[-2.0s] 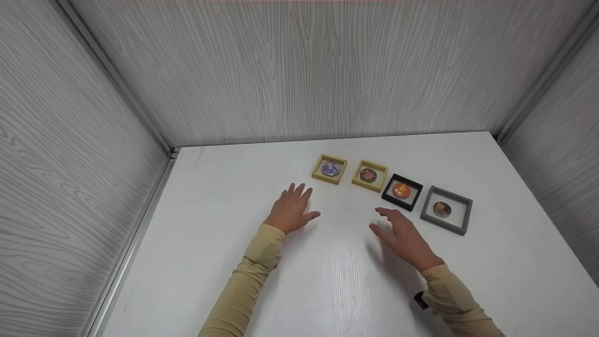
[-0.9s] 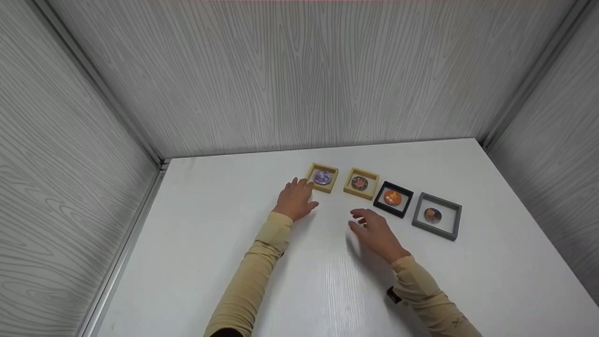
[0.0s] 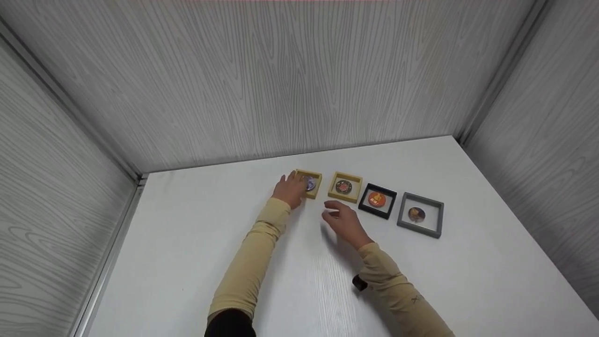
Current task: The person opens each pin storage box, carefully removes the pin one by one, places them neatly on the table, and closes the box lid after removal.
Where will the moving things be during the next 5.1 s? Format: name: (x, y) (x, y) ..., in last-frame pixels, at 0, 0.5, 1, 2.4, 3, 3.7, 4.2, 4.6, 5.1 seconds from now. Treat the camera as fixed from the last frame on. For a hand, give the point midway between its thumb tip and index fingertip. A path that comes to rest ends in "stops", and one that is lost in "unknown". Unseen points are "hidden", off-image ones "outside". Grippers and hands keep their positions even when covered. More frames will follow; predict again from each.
yellow square pin box: (308, 184) (308, 184) (308, 184) (306, 187) (311, 197) (316, 205) (319, 217) (323, 225) (324, 233)
round purple pin: (309, 184) (309, 184) hidden (307, 187) (310, 195) (313, 204) (316, 216) (321, 224) (322, 230)
left hand: (299, 182) (309, 181) (310, 179) (304, 181) (309, 190) (312, 199) (315, 210) (319, 214) (320, 220)
right hand: (320, 204) (317, 199) (316, 194) (314, 195) (319, 194) (320, 197) (324, 208) (324, 212) (323, 220)

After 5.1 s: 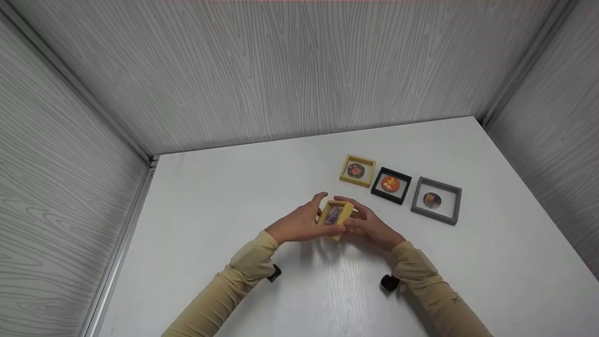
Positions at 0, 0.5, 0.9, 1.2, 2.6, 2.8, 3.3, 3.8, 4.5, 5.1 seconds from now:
yellow square pin box: (335, 218) (337, 224) (339, 226) (338, 226) (340, 231) (340, 233) (340, 233) (336, 232) (318, 229) (303, 228)
round purple pin: (333, 216) (333, 224) (335, 226) (334, 227) (334, 234) (333, 235) (330, 234) (325, 232) (307, 229) (293, 229)
left hand: (331, 205) (338, 219) (342, 221) (341, 221) (342, 227) (341, 229) (341, 229) (335, 228) (319, 223) (303, 221)
right hand: (334, 205) (339, 209) (342, 212) (338, 214) (337, 222) (336, 224) (337, 224) (334, 224) (318, 215) (303, 221)

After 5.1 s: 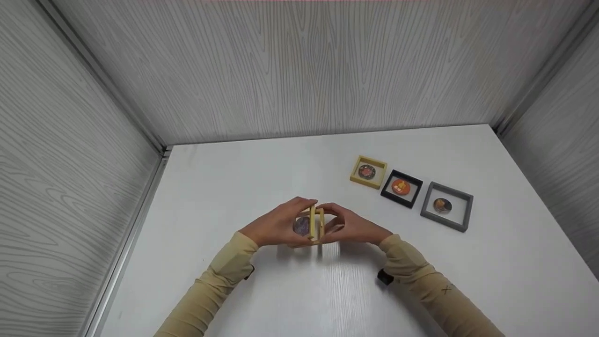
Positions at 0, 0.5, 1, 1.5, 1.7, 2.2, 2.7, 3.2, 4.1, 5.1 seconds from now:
yellow square pin box: (313, 226) (301, 226) (293, 225) (283, 224) (280, 224) (277, 224) (277, 225) (274, 224) (266, 224) (278, 225)
round purple pin: (302, 226) (292, 225) (285, 223) (284, 224) (281, 223) (280, 224) (280, 224) (280, 225) (277, 224) (308, 219)
left hand: (313, 218) (302, 218) (293, 213) (276, 209) (269, 209) (259, 211) stops
right hand: (313, 219) (301, 222) (295, 222) (291, 221) (290, 220) (288, 221) (288, 221) (275, 221) (268, 221) (300, 218)

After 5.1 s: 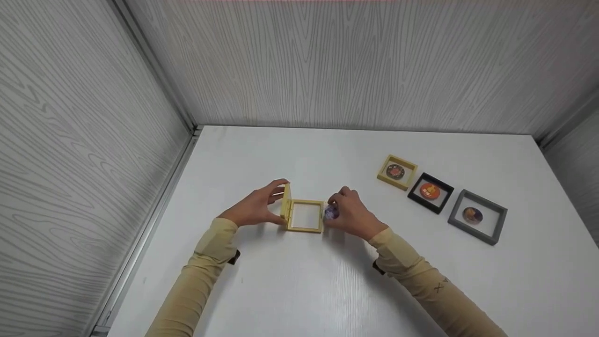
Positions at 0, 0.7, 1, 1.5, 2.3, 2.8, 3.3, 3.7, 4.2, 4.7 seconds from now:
round purple pin: (331, 213) (359, 219) (364, 220) (366, 221) (367, 221) (367, 222) (368, 221) hidden hidden hidden
left hand: (285, 199) (286, 199) (286, 198) (287, 198) (289, 199) (290, 200) (292, 201) (292, 201) (294, 202) (298, 203)
right hand: (324, 210) (352, 216) (357, 217) (361, 218) (361, 218) (360, 219) (359, 211) (345, 204) (324, 202) (313, 195)

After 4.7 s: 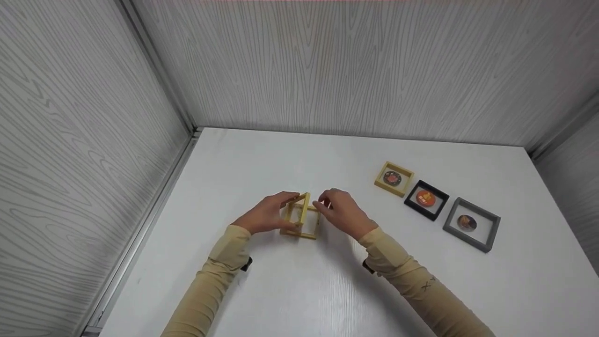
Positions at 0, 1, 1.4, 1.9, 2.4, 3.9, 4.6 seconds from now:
left hand: (297, 207) (308, 215) (307, 216) (305, 221) (306, 222) (308, 220) (314, 214)

